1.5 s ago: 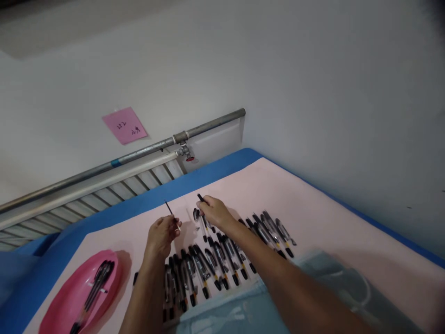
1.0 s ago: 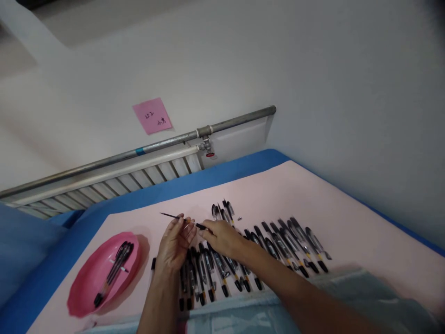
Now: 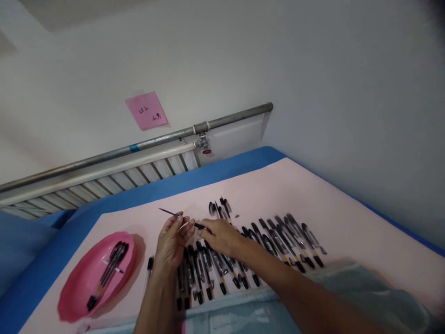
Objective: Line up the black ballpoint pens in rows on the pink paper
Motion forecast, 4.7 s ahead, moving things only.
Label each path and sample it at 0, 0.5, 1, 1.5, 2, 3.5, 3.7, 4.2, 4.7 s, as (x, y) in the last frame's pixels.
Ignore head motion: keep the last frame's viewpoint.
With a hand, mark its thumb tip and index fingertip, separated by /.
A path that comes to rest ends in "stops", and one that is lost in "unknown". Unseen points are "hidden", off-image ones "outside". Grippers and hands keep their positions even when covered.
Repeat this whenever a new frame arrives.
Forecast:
black ballpoint pen with clear barrel: (205, 229) (205, 229) (204, 228) (218, 208) (226, 204) (211, 220) (210, 219) (209, 222) (207, 224)
thin black ink refill: (175, 215) (176, 216) (176, 215) (210, 201) hidden hidden hidden hidden hidden
left hand: (184, 216)/(181, 213) (184, 217)/(181, 214) (185, 216)/(181, 214) (199, 218)/(200, 215) (215, 224)/(220, 219) (197, 209)/(194, 209) (199, 210)/(197, 210) (200, 212)/(199, 213) (197, 210)/(200, 212)
right hand: (202, 231)/(196, 231) (200, 231)/(196, 230) (199, 231)/(196, 234) (209, 209)/(210, 215) (217, 201)/(219, 208) (203, 218)/(206, 225) (205, 218)/(206, 223) (202, 220)/(204, 230) (199, 223)/(197, 226)

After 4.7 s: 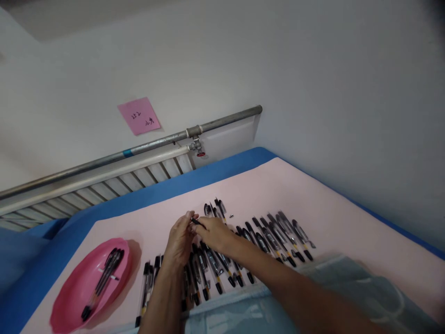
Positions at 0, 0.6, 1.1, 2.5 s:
black ballpoint pen with clear barrel: (202, 225) (201, 227) (201, 228) (208, 217)
clear pen cap with black clip: (207, 210) (207, 210) (207, 210) (168, 220)
left hand: (191, 212)/(194, 214) (191, 215)/(193, 217) (192, 217)/(191, 224) (175, 223)/(176, 222)
right hand: (193, 225)/(192, 228) (190, 227)/(194, 235) (194, 227)/(196, 236) (201, 217)/(202, 224)

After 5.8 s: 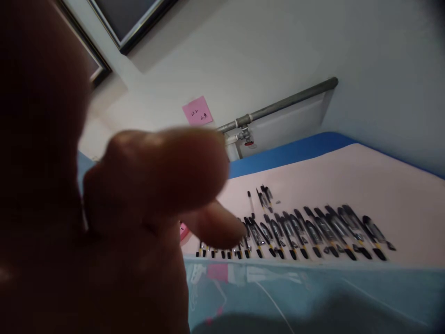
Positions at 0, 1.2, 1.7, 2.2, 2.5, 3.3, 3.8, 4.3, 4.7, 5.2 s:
black ballpoint pen with clear barrel: (251, 204) (247, 201) (262, 182) (279, 177) (276, 176) (247, 209) stops
thin black ink refill: (260, 199) (260, 199) (260, 199) (260, 199) (255, 196) (217, 195) (219, 195) stops

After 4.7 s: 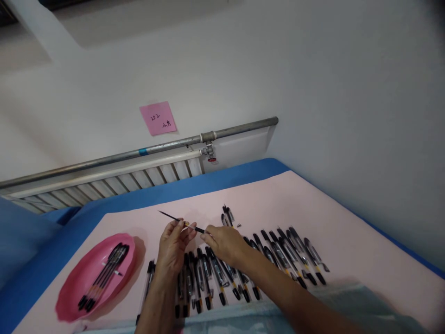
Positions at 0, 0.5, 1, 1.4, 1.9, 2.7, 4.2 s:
black ballpoint pen with clear barrel: (207, 234) (205, 233) (204, 235) (209, 229) (192, 225) (195, 230) (202, 249)
thin black ink refill: (176, 220) (176, 217) (190, 227) hidden hidden hidden hidden
small metal pen tip: (239, 225) (239, 225) (239, 225) (239, 225) (239, 225) hidden (216, 232)
left hand: (185, 221)/(181, 221) (186, 219)/(183, 220) (182, 219)/(185, 216) (203, 224)/(204, 219) (185, 222)/(187, 217) (195, 222)/(200, 221) (205, 237)/(210, 247)
right hand: (204, 234)/(208, 238) (201, 234)/(203, 240) (200, 238)/(203, 242) (204, 233)/(200, 230) (233, 206)/(228, 208) (226, 229)/(226, 230) (220, 234)/(215, 233)

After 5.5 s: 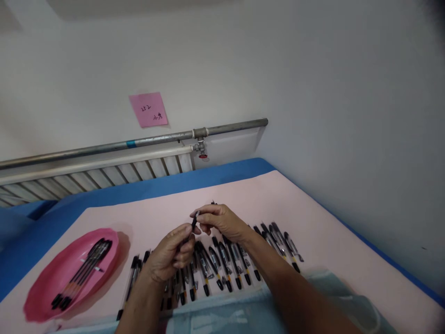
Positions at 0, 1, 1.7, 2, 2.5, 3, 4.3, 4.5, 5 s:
clear pen cap with black clip: (212, 214) (212, 214) (212, 214) (212, 214) (212, 214) (212, 214) (212, 214) (210, 215) (203, 217)
left hand: (191, 226)/(197, 232) (193, 221)/(198, 227) (195, 221)/(200, 228) (195, 222)/(200, 228) (196, 221)/(200, 227) (195, 222)/(200, 227) (194, 220)/(197, 221) (195, 220)/(198, 222) (196, 222)/(199, 227)
right hand: (198, 217)/(189, 214) (196, 210)/(192, 212) (197, 209)/(196, 212) (198, 209)/(198, 213) (199, 208)/(198, 212) (199, 209)/(196, 211) (215, 209)/(211, 210) (211, 216)/(211, 217) (209, 219)/(205, 216)

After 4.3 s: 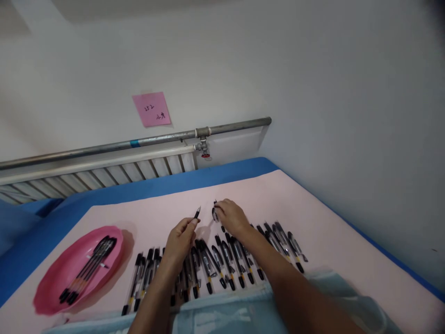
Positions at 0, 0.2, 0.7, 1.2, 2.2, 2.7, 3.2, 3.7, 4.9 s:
black ballpoint pen with clear barrel: (193, 224) (192, 224) (194, 225) (197, 222) (95, 241) (96, 248) (97, 255) (98, 263) (98, 263)
clear pen cap with black clip: (214, 213) (213, 214) (206, 216) (207, 207) hidden hidden hidden hidden hidden
black ballpoint pen with clear barrel: hidden hidden hidden hidden hidden (218, 217) (218, 217) (219, 215) (182, 234)
left hand: (198, 218)/(201, 220) (199, 219)/(201, 221) (200, 220)/(202, 226) (201, 222)/(203, 227) (101, 239)/(103, 237) unknown
right hand: (218, 208)/(214, 209) (214, 215)/(214, 216) (213, 218)/(208, 215) (206, 210)/(208, 209) (204, 217)/(202, 217) (226, 199)/(223, 198) (232, 206)/(227, 205) (218, 225)/(214, 220) (227, 217)/(222, 216)

